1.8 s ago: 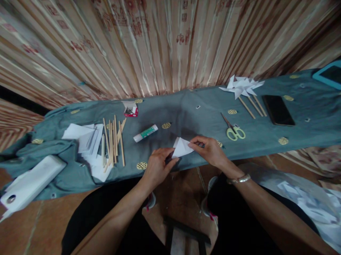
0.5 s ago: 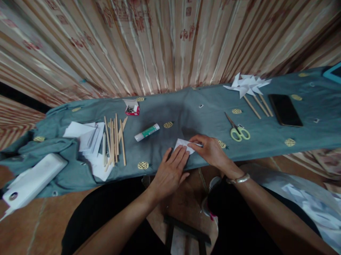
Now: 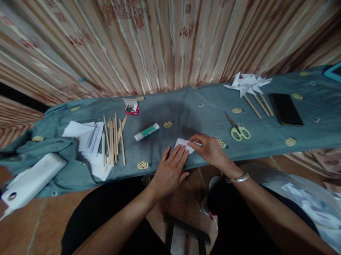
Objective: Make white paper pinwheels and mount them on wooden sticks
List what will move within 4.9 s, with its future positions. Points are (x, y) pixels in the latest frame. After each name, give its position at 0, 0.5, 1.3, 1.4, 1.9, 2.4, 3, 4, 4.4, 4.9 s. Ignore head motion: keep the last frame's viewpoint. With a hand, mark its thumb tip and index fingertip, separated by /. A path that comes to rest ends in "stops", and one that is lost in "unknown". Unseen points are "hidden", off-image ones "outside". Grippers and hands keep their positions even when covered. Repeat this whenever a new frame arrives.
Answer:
white square paper sheet: (182, 146) (183, 146) (185, 146) (185, 146) (185, 148) (185, 148) (186, 146) (199, 136) (193, 132) (181, 115)
green-handled scissors: (237, 129) (237, 129) (237, 129) (237, 129) (237, 129) (237, 129) (237, 129) (234, 127) (233, 128) (218, 128)
left hand: (188, 172)/(188, 152) (188, 172)/(188, 152) (186, 169)/(188, 152) (185, 169)/(188, 152) (176, 173)/(180, 156) (165, 179)/(170, 162) (167, 169)/(162, 148) (193, 137)/(187, 134) (189, 132)/(184, 131) (174, 118)/(171, 119)
right hand: (189, 143)/(188, 143) (188, 143)/(188, 143) (190, 150)/(190, 137) (192, 149)/(191, 137) (203, 143)/(201, 133) (203, 143)/(198, 137) (200, 149)/(199, 149) (240, 120)/(235, 117) (235, 131)/(238, 127) (225, 129)/(220, 128)

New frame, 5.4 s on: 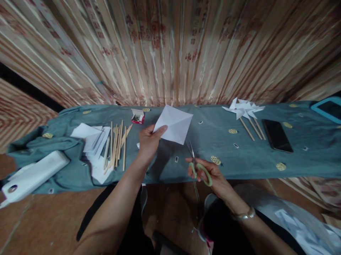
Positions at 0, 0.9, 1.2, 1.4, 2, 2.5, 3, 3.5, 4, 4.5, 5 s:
white square paper sheet: (174, 125) (179, 128) (179, 128) (179, 129) (179, 128) (179, 129) (181, 131) stops
left hand: (168, 126)/(165, 128) (172, 131)/(170, 133) (173, 131)/(170, 133) (173, 131)/(171, 133) (173, 132)/(171, 133) (173, 131)/(171, 134) (176, 133)/(173, 136) (177, 134)/(174, 137) stops
right hand: (197, 173)/(186, 163) (193, 173)/(183, 162) (193, 173)/(183, 163) (193, 173)/(184, 163) (191, 173)/(184, 163) (189, 171)/(183, 164) stops

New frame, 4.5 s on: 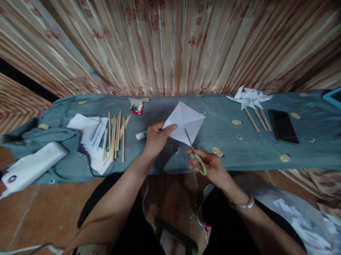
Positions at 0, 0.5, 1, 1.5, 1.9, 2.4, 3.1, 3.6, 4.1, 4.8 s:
white square paper sheet: (184, 123) (184, 122) (177, 118) (193, 139) (201, 139) (203, 124) (185, 116) (189, 119) stops
green-handled scissors: (193, 154) (193, 154) (194, 157) (229, 136) (225, 138) (222, 132) (200, 159) (199, 156) stops
left hand: (179, 125)/(176, 128) (178, 125)/(176, 128) (172, 121)/(168, 124) (187, 138)/(184, 138) (193, 131)/(192, 135) (207, 137)/(202, 136) (191, 125)/(185, 123) (193, 128)/(189, 128) stops
right hand: (191, 160)/(185, 154) (191, 161)/(186, 155) (194, 167)/(186, 160) (217, 144)/(219, 133) (214, 146)/(216, 138) (207, 136)/(212, 130) (195, 166)/(189, 160) stops

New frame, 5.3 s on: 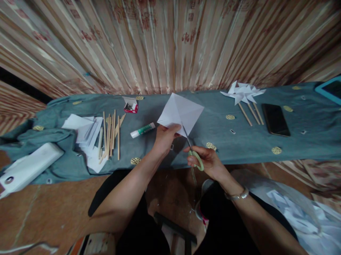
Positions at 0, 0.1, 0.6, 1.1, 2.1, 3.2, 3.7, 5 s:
white square paper sheet: (181, 115) (181, 115) (183, 117) (184, 118) (185, 119) (183, 118) (178, 115) (189, 122)
green-handled scissors: (191, 150) (191, 150) (192, 150) (192, 149) (193, 149) (192, 151) (209, 138) (212, 128)
left hand: (183, 126)/(180, 123) (182, 126)/(179, 123) (184, 128)/(182, 128) (185, 129)/(183, 129) (187, 130)/(184, 130) (184, 129)/(182, 128) (178, 127)/(176, 126) (187, 122)/(184, 121)
right hand: (185, 160)/(183, 154) (185, 161)/(182, 154) (186, 158)/(183, 152) (186, 157)/(183, 152) (187, 156)/(184, 152) (185, 158)/(183, 155) (206, 141)/(200, 142) (198, 130)/(201, 127)

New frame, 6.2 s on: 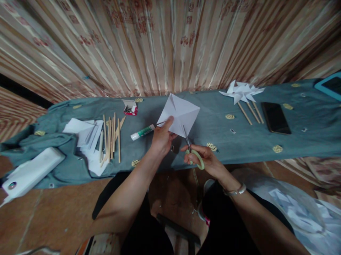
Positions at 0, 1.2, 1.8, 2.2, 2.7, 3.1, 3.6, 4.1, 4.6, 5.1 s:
white square paper sheet: (178, 115) (177, 116) (180, 118) (182, 120) (183, 120) (183, 120) (183, 120) (173, 115) (187, 129) (193, 141)
green-handled scissors: (190, 149) (190, 150) (191, 149) (191, 148) (191, 148) (191, 148) (191, 148) (196, 152) (224, 130) (217, 135)
left hand: (175, 116)/(174, 118) (172, 118)/(173, 118) (178, 118)/(176, 121) (180, 119)/(178, 123) (180, 119)/(179, 123) (181, 120)/(179, 123) (179, 120)/(179, 122) (169, 117)/(169, 116) (184, 128)/(183, 128) (193, 137)/(189, 137)
right hand: (185, 157)/(182, 154) (183, 159)/(181, 153) (183, 157)/(182, 152) (183, 156)/(183, 152) (184, 156)/(183, 152) (183, 156)/(184, 152) (183, 156)/(184, 153) (191, 159)/(187, 156) (214, 133)/(211, 131) (206, 143)/(206, 136)

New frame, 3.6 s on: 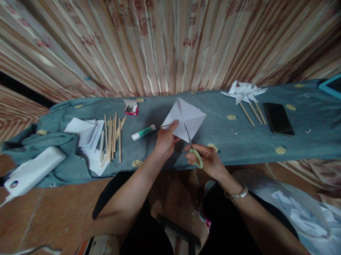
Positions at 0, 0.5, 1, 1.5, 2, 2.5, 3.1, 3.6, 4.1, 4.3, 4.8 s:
white square paper sheet: (184, 120) (174, 115) (188, 130) (194, 141) (195, 129) (181, 119) stops
green-handled scissors: (192, 149) (197, 153) (225, 131) (218, 136) (220, 131) (204, 143) (196, 151) stops
left hand: (180, 120)/(180, 122) (170, 117)/(170, 116) (185, 128)/(184, 128) (194, 137)/(190, 138) (202, 138)/(198, 136) (185, 127)/(181, 123) (186, 128)/(183, 126) stops
right hand: (184, 157)/(184, 154) (192, 160)/(188, 157) (216, 133)/(213, 131) (207, 143)/(207, 137) (205, 134)/(210, 130) (200, 146)/(194, 145) (192, 157)/(188, 157) (192, 158)/(188, 158) (192, 157)/(188, 158) (193, 158)/(189, 157) (190, 160)/(188, 156)

